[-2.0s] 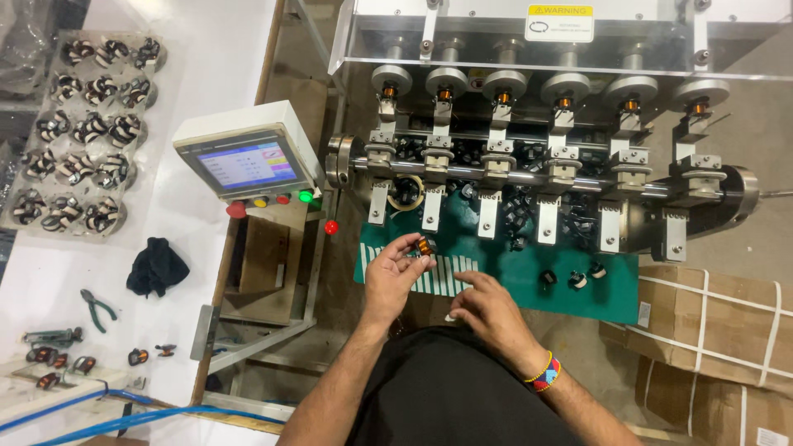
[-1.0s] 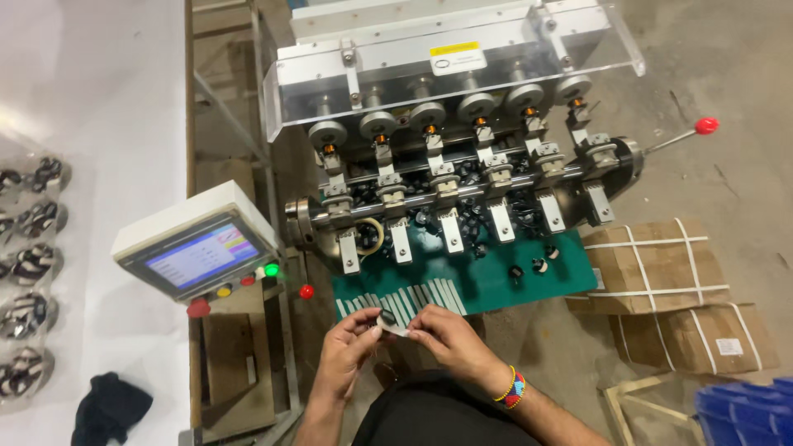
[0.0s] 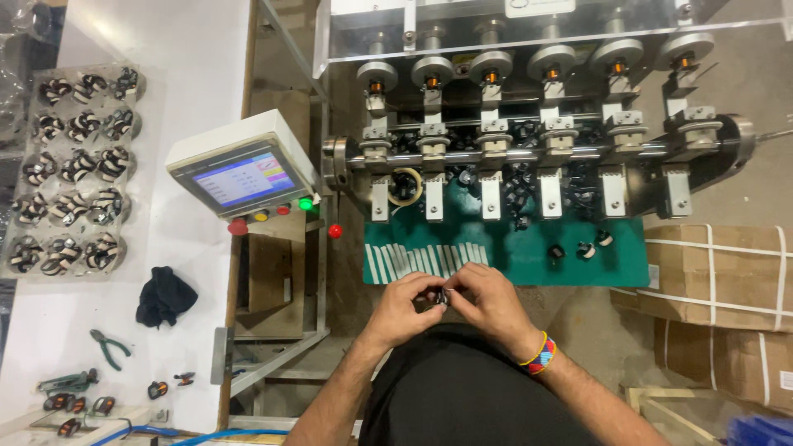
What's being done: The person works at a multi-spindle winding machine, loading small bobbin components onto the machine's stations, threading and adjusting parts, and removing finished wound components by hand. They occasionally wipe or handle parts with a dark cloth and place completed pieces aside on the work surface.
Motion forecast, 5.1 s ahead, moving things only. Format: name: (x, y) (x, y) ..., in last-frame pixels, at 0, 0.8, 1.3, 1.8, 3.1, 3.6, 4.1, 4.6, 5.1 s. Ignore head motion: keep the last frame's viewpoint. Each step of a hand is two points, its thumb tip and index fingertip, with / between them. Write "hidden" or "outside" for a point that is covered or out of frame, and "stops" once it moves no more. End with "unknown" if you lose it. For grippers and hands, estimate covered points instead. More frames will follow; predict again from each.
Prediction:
wound bobbin with white tape: (440, 296) (574, 274) (575, 246) stops
handful of empty black bobbins: hidden hidden hidden hidden (530, 251) (527, 243) (549, 268) (542, 256) (536, 245)
empty black bobbin: hidden hidden hidden hidden hidden (570, 252) (589, 251) (616, 258) (652, 233)
left hand: (440, 308)/(441, 280) (519, 270)/(499, 251) (552, 214)/(532, 171) (536, 204)/(526, 191) (536, 217)/(554, 235) (537, 213)/(550, 227) (570, 245)/(571, 262) (518, 225)/(490, 224) (511, 209)/(481, 208)
right hand: (450, 293)/(452, 288) (569, 269)/(575, 261) (604, 339)/(603, 338) (612, 369)/(606, 363) (570, 231)/(559, 225) (555, 254)/(552, 240) (572, 266)/(581, 236) (609, 263)/(601, 256) (650, 233)/(637, 230)

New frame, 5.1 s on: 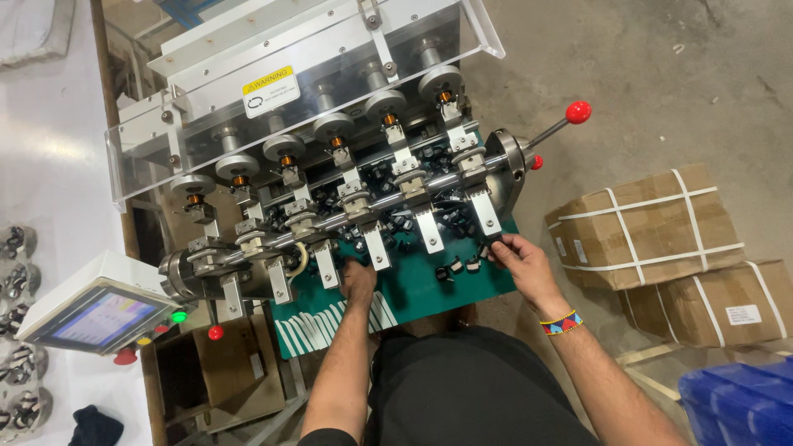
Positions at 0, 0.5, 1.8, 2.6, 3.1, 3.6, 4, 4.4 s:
handful of empty black bobbins: (403, 285) (396, 275) (419, 297) (396, 306) (375, 317) (352, 325) (353, 326) (342, 327)
empty black bobbin: hidden hidden (447, 275) (441, 263) (446, 256) hidden hidden hidden
empty black bobbin: hidden hidden hidden hidden (423, 279) (430, 260) (436, 264) (436, 264)
left hand: (382, 253)/(359, 258) (416, 271)/(410, 265) (437, 295)/(431, 273) (409, 301)/(404, 295) (372, 296)/(378, 294) (363, 326)/(360, 307) (364, 329)/(363, 301) (353, 333)/(354, 313)
right hand: (495, 245)/(489, 242) (474, 265)/(459, 268) (453, 283)/(448, 278) (441, 260)/(437, 262) (404, 292)/(400, 288) (404, 269)/(398, 274) (386, 301)/(381, 298) (368, 298)/(368, 299)

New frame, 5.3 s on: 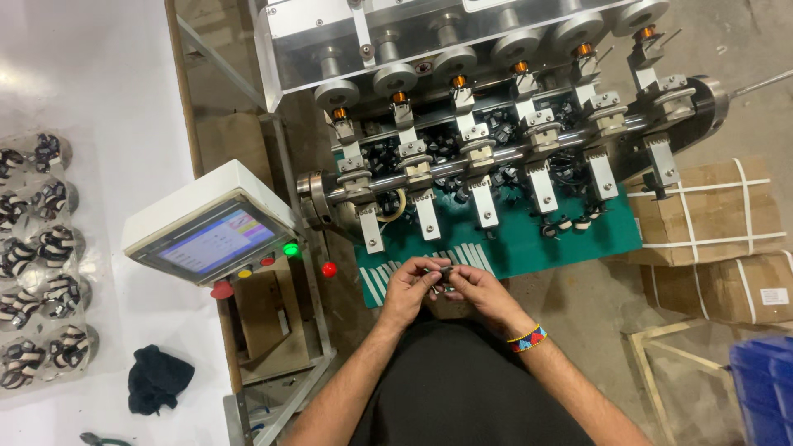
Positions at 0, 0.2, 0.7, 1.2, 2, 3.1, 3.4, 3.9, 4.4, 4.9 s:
handful of empty black bobbins: (436, 278) (412, 272) (385, 291) (391, 278) hidden hidden hidden hidden hidden hidden
empty black bobbin: (447, 274) (437, 262) (432, 247) (432, 247) (432, 245) (432, 245) (432, 245) hidden hidden hidden
left hand: (436, 273)/(439, 266) (419, 271)/(420, 259) (395, 290)/(390, 271) (398, 287)/(392, 268) (377, 286)/(380, 287) (378, 305)/(377, 302) (359, 329)/(352, 347) (397, 331)/(396, 342) (436, 377)/(429, 390) (428, 396)/(426, 402)
right hand: (453, 277)/(440, 278) (443, 267)/(439, 260) (446, 248)/(443, 250) (435, 259)/(423, 259) (391, 262)/(387, 263) (418, 268)/(428, 251) (555, 209)/(583, 204) (528, 235)/(540, 216) (529, 224)/(535, 214) (474, 258)/(474, 252)

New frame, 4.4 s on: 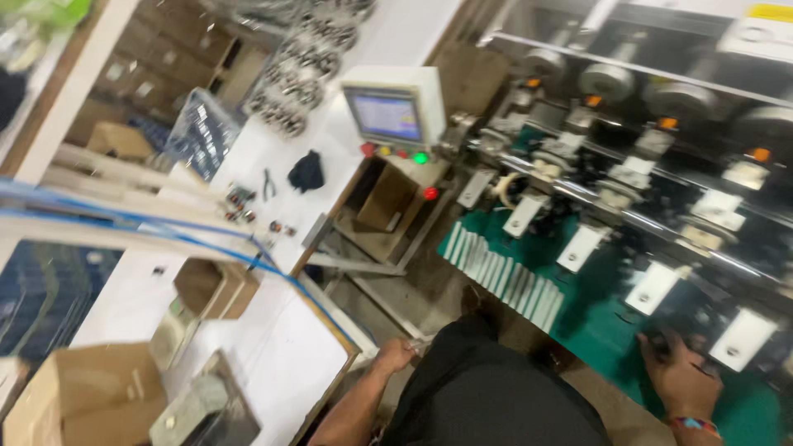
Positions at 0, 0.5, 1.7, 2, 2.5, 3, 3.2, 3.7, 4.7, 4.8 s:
bare copper-wound bobbin: (275, 227) (275, 227) (275, 227) (281, 228) (291, 229) (313, 258) (314, 258) (314, 262) hidden hidden
left hand: (431, 343)/(419, 346) (416, 349)/(411, 352) (327, 316)/(330, 314) (279, 223)/(274, 216) (292, 231)/(281, 223) (314, 267)/(293, 246) (311, 266)/(291, 245) (311, 270)/(291, 250) (283, 220)/(273, 221) (291, 220)/(276, 224)
right hand: (638, 334)/(658, 333) (553, 306)/(562, 306) (309, 299)/(311, 292) (427, 268)/(436, 266) (391, 273)/(395, 269) (304, 261)/(301, 245) (303, 263)/(301, 245) (294, 268)/(294, 248) (491, 356)/(504, 352) (495, 359)/(505, 354)

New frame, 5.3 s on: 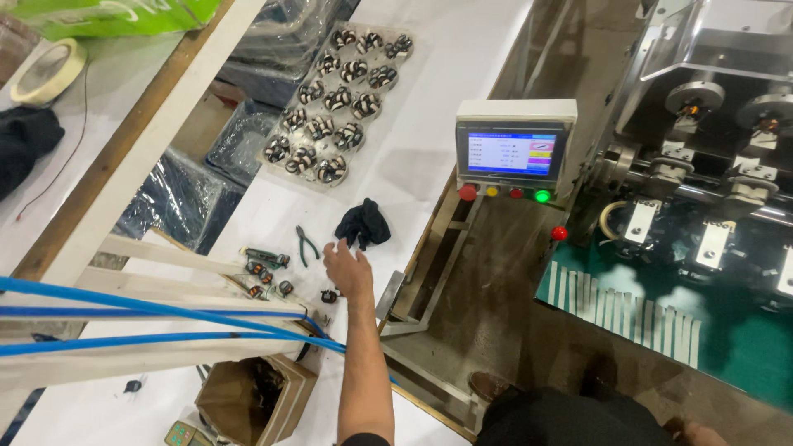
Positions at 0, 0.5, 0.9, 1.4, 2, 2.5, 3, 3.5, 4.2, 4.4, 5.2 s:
black cloth: (363, 224) (340, 199) (434, 254) (511, 305) (559, 294) (577, 329) (583, 375) (593, 367) (645, 324) (615, 300) (373, 255)
left hand: (360, 252)/(340, 240) (357, 210)/(349, 198) (421, 244)/(428, 235) (532, 320)/(521, 288) (554, 282)/(577, 285) (586, 304)/(574, 302) (605, 360)/(591, 354) (614, 347)/(602, 341) (693, 336)/(667, 282) (660, 307)/(647, 278) (381, 242)/(369, 247)
right hand: (658, 427)/(649, 416) outside/(662, 435) (643, 415)/(646, 405) (521, 302)/(508, 308) (577, 320)/(575, 333) (664, 338)/(655, 312) (704, 319)/(688, 300) outside (662, 305)/(644, 310) (638, 296)/(620, 311) (643, 275)/(639, 246)

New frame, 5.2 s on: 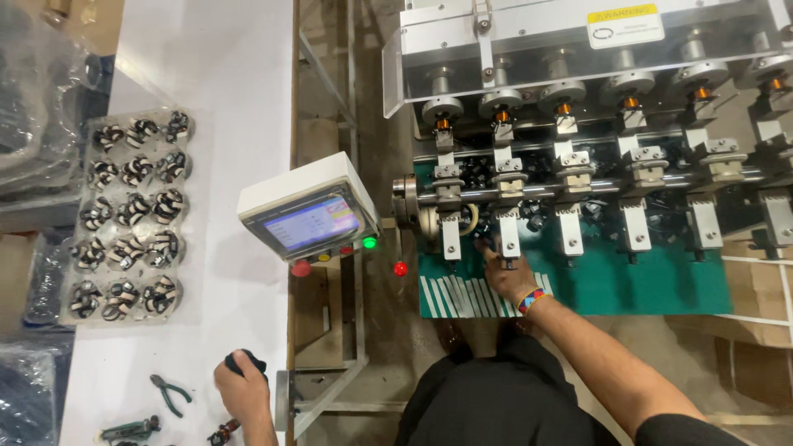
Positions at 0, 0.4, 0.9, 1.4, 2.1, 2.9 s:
roll of masking tape: (461, 217) (487, 242) (524, 276) (673, 287) (673, 268) (673, 268)
left hand: (242, 353)/(234, 361) (237, 354)/(228, 362) (232, 328)/(212, 335) unknown
right hand: (486, 261)/(473, 236) (455, 223)/(457, 215) (513, 299)/(518, 287) (655, 302)/(658, 295) (755, 298)/(776, 284) outside

